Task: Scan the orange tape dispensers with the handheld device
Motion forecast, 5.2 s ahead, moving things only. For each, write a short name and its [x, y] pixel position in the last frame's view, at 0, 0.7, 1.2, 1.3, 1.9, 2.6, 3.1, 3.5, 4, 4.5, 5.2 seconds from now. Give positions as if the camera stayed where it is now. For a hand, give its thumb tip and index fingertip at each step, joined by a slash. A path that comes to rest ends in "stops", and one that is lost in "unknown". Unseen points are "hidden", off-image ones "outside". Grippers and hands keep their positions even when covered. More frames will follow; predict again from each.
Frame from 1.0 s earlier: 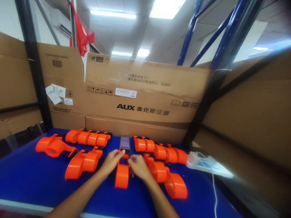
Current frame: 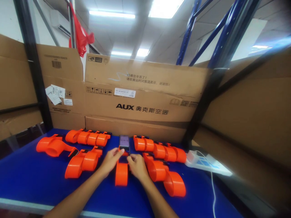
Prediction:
orange tape dispenser: [121, 172] [116, 166] [114, 162] [114, 163] [121, 172] [119, 177] [119, 175] [119, 176] [119, 177] [117, 177] [116, 174]
small black blade cover: [125, 150] [123, 144] [118, 137] [118, 139] [125, 147] [124, 151] [121, 151] [121, 152] [121, 151] [122, 150] [119, 149]
left hand: [123, 150]/[123, 154] [118, 144]/[120, 152] [113, 139]/[114, 146] [113, 139]/[114, 146] [124, 149]/[124, 149] [124, 151]/[125, 150] [123, 148]/[122, 149] [125, 151]/[125, 152] [123, 149]/[123, 149] [123, 149]/[124, 149] [121, 147]/[121, 148]
right hand: [129, 157]/[131, 164] [129, 155]/[130, 160] [118, 166]/[117, 163] [117, 166]/[116, 166] [128, 153]/[129, 145] [128, 156]/[126, 149] [128, 158]/[125, 145] [128, 160]/[125, 148] [127, 157]/[126, 147] [133, 152]/[130, 149] [131, 161]/[130, 157]

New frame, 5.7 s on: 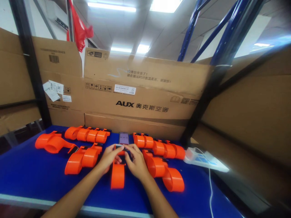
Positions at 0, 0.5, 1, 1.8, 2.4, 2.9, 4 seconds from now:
orange tape dispenser: [118, 173] [112, 161] [114, 166] [116, 172] [119, 170] [114, 168] [111, 162]
small black blade cover: [121, 148] [124, 149] [124, 153] hidden hidden hidden hidden
left hand: [123, 146]/[123, 147] [113, 136]/[115, 139] [117, 139]/[117, 143] [120, 142]/[120, 147] [124, 149]/[123, 144] [121, 145]/[120, 141] [112, 139]/[111, 134]
right hand: [127, 152]/[123, 144] [128, 151]/[127, 148] [125, 153]/[125, 150] [129, 147]/[127, 145] [128, 145]/[128, 145] [130, 144]/[130, 145] [131, 149]/[131, 151]

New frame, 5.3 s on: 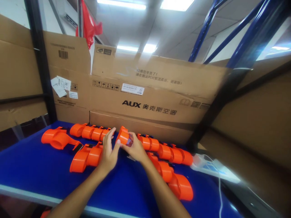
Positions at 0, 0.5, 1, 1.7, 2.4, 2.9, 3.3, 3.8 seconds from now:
orange tape dispenser: [123, 137] [118, 140] [118, 138] [123, 137] stops
orange tape dispenser: [105, 134] [107, 136] [108, 136] [133, 142] [138, 153] [134, 163] [127, 163] [127, 167]
small black blade cover: hidden hidden hidden [136, 122] [146, 134] [136, 140] [131, 138] [131, 142]
left hand: [117, 140]/[114, 129] [110, 138]/[112, 129] [102, 140]/[111, 132] [127, 152]/[139, 140] [120, 181]/[126, 171] [129, 139]/[131, 137] [128, 141]/[127, 139] [129, 145]/[129, 141]
right hand: [122, 144]/[127, 133] [116, 146]/[121, 134] [118, 143]/[123, 131] [139, 134]/[138, 128] [142, 138]/[140, 138] [136, 146]/[134, 146] [134, 147]/[133, 149] [135, 150]/[135, 155]

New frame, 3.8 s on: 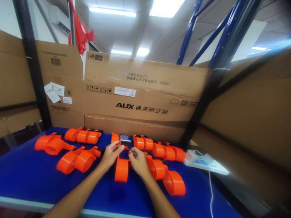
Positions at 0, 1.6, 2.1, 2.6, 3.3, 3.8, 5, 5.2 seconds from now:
orange tape dispenser: [122, 167] hidden [115, 165] [117, 166] [120, 174] [120, 175] [118, 173] [117, 172]
small black blade cover: [126, 142] hidden [121, 140] [122, 142] [124, 147] [124, 148] [122, 148] [121, 147]
right hand: [130, 151]/[130, 155] [131, 158]/[128, 155] [123, 166]/[121, 161] [122, 168]/[121, 163] [129, 153]/[129, 144] [128, 154]/[128, 144] stops

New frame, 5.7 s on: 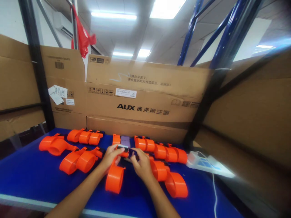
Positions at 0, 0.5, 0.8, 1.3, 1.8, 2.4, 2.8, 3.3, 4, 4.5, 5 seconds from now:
orange tape dispenser: [115, 176] [117, 173] [117, 174] [119, 175] [114, 168] [116, 170] [116, 170] [116, 171] [118, 177] [117, 175] [108, 165]
left hand: [124, 149]/[125, 150] [123, 147]/[123, 147] [124, 147]/[124, 147] [125, 149]/[125, 148] [118, 142]/[120, 145] [119, 143]/[121, 144] [120, 144]/[121, 145] [121, 144]/[121, 145] [125, 149]/[124, 148] [124, 148]/[121, 147] [113, 138]/[113, 142]
right hand: [133, 154]/[129, 149] [133, 153]/[131, 151] [134, 153]/[132, 150] [131, 152]/[129, 144] [130, 151]/[130, 146] [122, 157]/[123, 156] [126, 160]/[124, 156] [132, 164]/[127, 163] [129, 151]/[126, 148] [130, 149]/[129, 149] [124, 159]/[123, 158]

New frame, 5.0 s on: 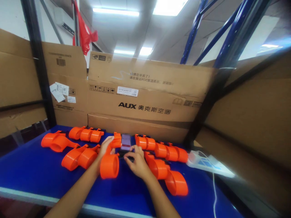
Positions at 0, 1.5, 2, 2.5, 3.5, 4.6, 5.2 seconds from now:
orange tape dispenser: [110, 162] [111, 133] [109, 135] [108, 137] stops
orange tape dispenser: [88, 157] [88, 157] [88, 157] [88, 157] [112, 153] [127, 159] [123, 162]
left hand: [114, 136]/[114, 140] [113, 140]/[112, 131] [111, 132]/[106, 132] [112, 137]/[106, 135] [112, 156]/[111, 148] [117, 137]/[123, 139] [123, 145]/[124, 144]
right hand: [125, 157]/[124, 156] [128, 154]/[129, 141] [132, 150]/[130, 147] [134, 149]/[131, 149] [125, 155]/[123, 144] [132, 145]/[129, 139] [128, 148]/[126, 149]

